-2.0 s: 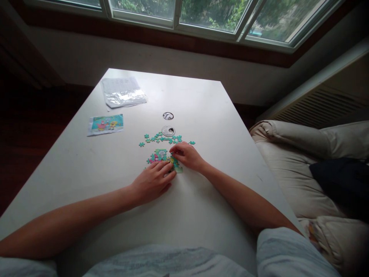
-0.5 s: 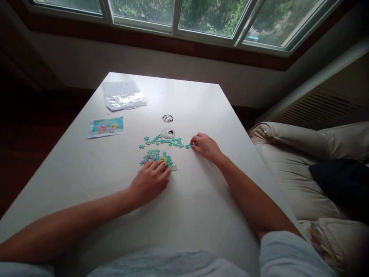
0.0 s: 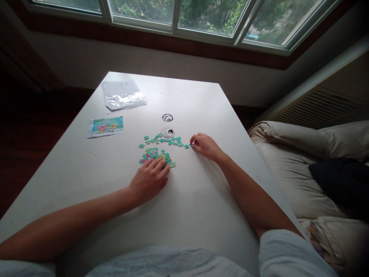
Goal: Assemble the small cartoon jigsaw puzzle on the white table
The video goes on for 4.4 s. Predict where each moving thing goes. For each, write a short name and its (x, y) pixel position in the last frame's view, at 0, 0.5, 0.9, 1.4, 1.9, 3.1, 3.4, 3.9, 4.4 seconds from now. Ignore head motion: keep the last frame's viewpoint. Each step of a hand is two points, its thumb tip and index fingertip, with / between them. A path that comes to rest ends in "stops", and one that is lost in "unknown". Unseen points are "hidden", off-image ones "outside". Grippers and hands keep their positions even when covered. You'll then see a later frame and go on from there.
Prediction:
teal jigsaw piece: (192, 144) (192, 144) (191, 145) (190, 144) (190, 143) (187, 144) (184, 143) (178, 150) (177, 156)
left hand: (165, 177)/(169, 169) (169, 183)/(174, 175) stops
right hand: (194, 145)/(191, 144) (193, 146)/(190, 145) (193, 147)/(189, 145) (191, 146)/(190, 145) (192, 145)/(190, 143) (190, 146)/(186, 146) (186, 145)/(182, 141) (179, 151)/(177, 148) (178, 156)/(177, 153)

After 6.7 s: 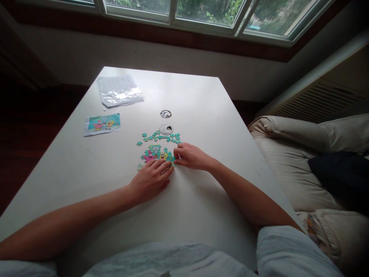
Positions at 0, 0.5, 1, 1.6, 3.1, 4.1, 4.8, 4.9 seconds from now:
partly assembled cartoon puzzle: (157, 158) (157, 157) (158, 157) (158, 158) (164, 156) stops
left hand: (167, 179)/(174, 169) (168, 178)/(174, 168) (168, 177)/(174, 168) (172, 183)/(176, 168) (177, 194)/(183, 173) (176, 195)/(181, 177) stops
right hand: (175, 162)/(178, 160) (175, 161)/(176, 158) (175, 159)/(176, 158) (184, 140)/(182, 140) (156, 135)/(156, 134) (154, 132)/(154, 130) stops

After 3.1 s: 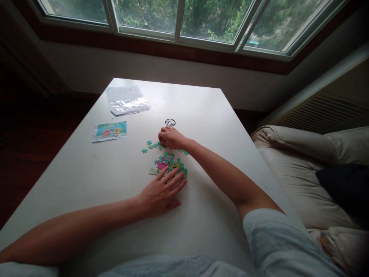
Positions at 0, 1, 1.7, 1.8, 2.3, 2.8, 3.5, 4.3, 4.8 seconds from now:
teal jigsaw piece: (161, 142) (160, 141) (159, 141) (158, 140) (160, 156) (159, 161) (158, 162) hidden hidden
left hand: (182, 203)/(188, 182) (181, 205)/(186, 187) (181, 206)/(186, 187) (180, 206)/(186, 187) (179, 203)/(185, 185) (177, 199)/(180, 181) (178, 198)/(180, 180) (167, 184)/(172, 171) (167, 184)/(170, 173)
right hand: (161, 143)/(160, 142) (159, 140)/(159, 138) (159, 140)/(157, 140) (159, 141)/(157, 139) (162, 154)/(157, 154) (162, 161)/(160, 161) (160, 160)/(159, 160) (181, 143)/(177, 144) (188, 141)/(183, 141)

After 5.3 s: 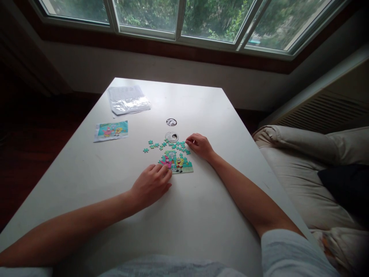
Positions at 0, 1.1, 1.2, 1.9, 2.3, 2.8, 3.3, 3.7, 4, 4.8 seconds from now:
partly assembled cartoon puzzle: (174, 163) (167, 163) (167, 163) (168, 164) (169, 164) (169, 164) (169, 165) (174, 169) (176, 171) (177, 172)
teal jigsaw piece: (167, 142) (167, 142) (167, 142) (168, 142) (174, 152) (174, 153) (174, 153) (173, 152) (170, 157) (167, 158)
left hand: (168, 182)/(169, 176) (167, 181)/(169, 175) (168, 181)/(169, 175) (168, 182)/(173, 173) (169, 181)/(173, 174) (170, 182)/(173, 174) (171, 183)/(174, 175) (173, 189)/(177, 180) (174, 191)/(179, 182) (175, 191)/(179, 183)
right hand: (187, 141)/(187, 143) (175, 143)/(171, 144) (172, 142)/(169, 142) (169, 141)/(167, 140) (176, 150)/(174, 150) (176, 152)/(174, 152) (176, 151)/(174, 151) (175, 151)/(170, 149) (171, 154)/(168, 154) (169, 156)/(166, 158)

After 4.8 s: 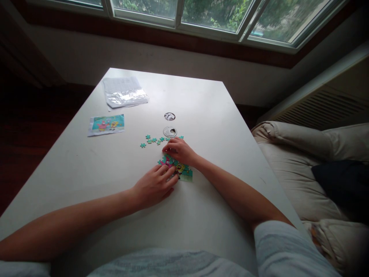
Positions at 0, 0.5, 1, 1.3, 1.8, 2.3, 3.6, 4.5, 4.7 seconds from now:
left hand: (172, 187)/(177, 178) (172, 186)/(177, 177) (167, 170)/(169, 161) (167, 171)/(170, 161) (167, 171)/(169, 163) (162, 171)/(162, 163) (137, 137)/(144, 134) (151, 149)/(155, 135) unknown
right hand: (166, 151)/(164, 153) (176, 142)/(173, 143) (181, 139)/(178, 139) (181, 140)/(178, 139) (181, 140)/(178, 139) (174, 139)/(171, 139) (179, 146)/(174, 140) (188, 143)/(184, 137) (189, 151)/(183, 137)

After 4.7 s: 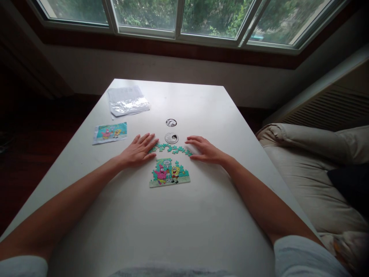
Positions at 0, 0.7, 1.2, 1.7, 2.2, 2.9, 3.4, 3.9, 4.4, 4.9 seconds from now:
right hand: (190, 158)/(184, 144) (190, 152)/(186, 147) (180, 156)/(176, 151) (177, 153)/(172, 147) (173, 148)/(170, 146) (175, 149)/(172, 148) (175, 149)/(173, 147) (172, 148)/(169, 148) (167, 152)/(164, 150) (166, 153)/(165, 153)

